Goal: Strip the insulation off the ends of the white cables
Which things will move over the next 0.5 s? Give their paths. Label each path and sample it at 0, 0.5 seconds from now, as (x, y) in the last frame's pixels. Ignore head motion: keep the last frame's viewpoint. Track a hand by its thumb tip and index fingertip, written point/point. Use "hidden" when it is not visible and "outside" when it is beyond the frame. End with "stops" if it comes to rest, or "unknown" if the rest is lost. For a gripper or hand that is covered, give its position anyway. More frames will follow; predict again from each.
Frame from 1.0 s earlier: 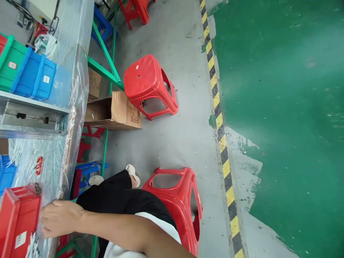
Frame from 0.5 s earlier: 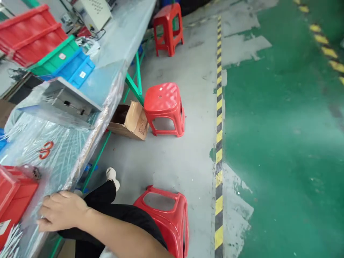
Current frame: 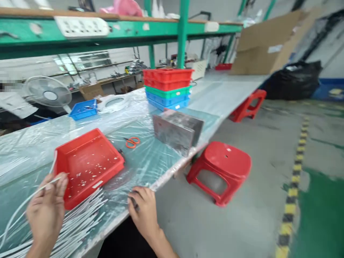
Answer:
right hand: (129, 198)/(128, 194) (127, 147)/(130, 147)

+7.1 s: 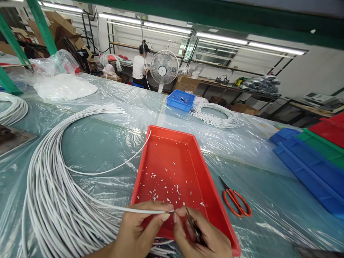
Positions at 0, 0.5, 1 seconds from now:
white cable: (134, 210) (133, 210) (134, 198)
black thread snips: (195, 228) (191, 231) (204, 227)
left hand: (165, 214)/(172, 210) (166, 213)/(173, 210) (167, 204)/(172, 203)
right hand: (179, 217)/(179, 214) (178, 216)/(176, 225) (186, 215)/(185, 211)

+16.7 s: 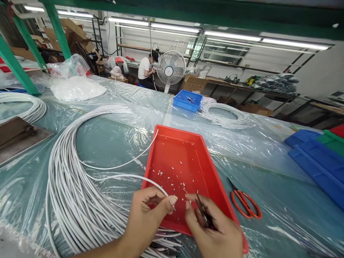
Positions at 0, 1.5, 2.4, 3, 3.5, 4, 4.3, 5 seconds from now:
white cable: (137, 177) (186, 209) stops
black thread snips: (205, 213) (217, 213) (214, 210) (213, 222) (213, 220) (216, 220) (216, 214) (212, 214)
left hand: (175, 197)/(172, 210) (186, 211)/(190, 215) (185, 209)/(190, 215) (179, 212)/(188, 209) (182, 212)/(190, 213) (182, 210)/(191, 211) (181, 210)/(190, 210) (178, 213)/(189, 211)
right hand: (188, 205)/(188, 202) (194, 210)/(189, 210) (194, 207)/(187, 208) (193, 212)/(191, 214) (194, 212)/(193, 215) (190, 212)/(187, 210) (192, 209)/(186, 213) (192, 210)/(194, 218)

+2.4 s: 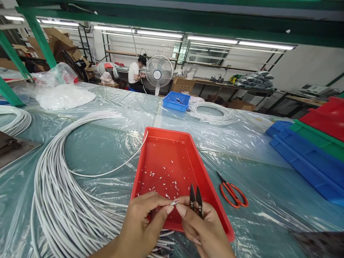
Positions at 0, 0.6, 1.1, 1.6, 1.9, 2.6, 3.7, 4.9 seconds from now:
white cable: (172, 204) (172, 205) (172, 205) (172, 205) (172, 205) (172, 206) (173, 207) (135, 184)
black thread snips: (196, 204) (196, 215) (195, 214) (199, 213) (197, 208) (194, 208) (195, 227) (192, 226)
left hand: (170, 206)/(176, 212) (165, 211)/(173, 206) (168, 210)/(175, 209) (168, 208)/(175, 207) (166, 208)/(175, 207) (164, 211)/(174, 208) (167, 209)/(175, 209) (168, 203)/(171, 220)
right hand: (178, 204)/(174, 205) (178, 208)/(177, 211) (178, 209)/(178, 211) (175, 209)/(174, 208) (175, 205)/(172, 210) (177, 206)/(180, 215) (183, 217)/(177, 203) (175, 221)/(171, 230)

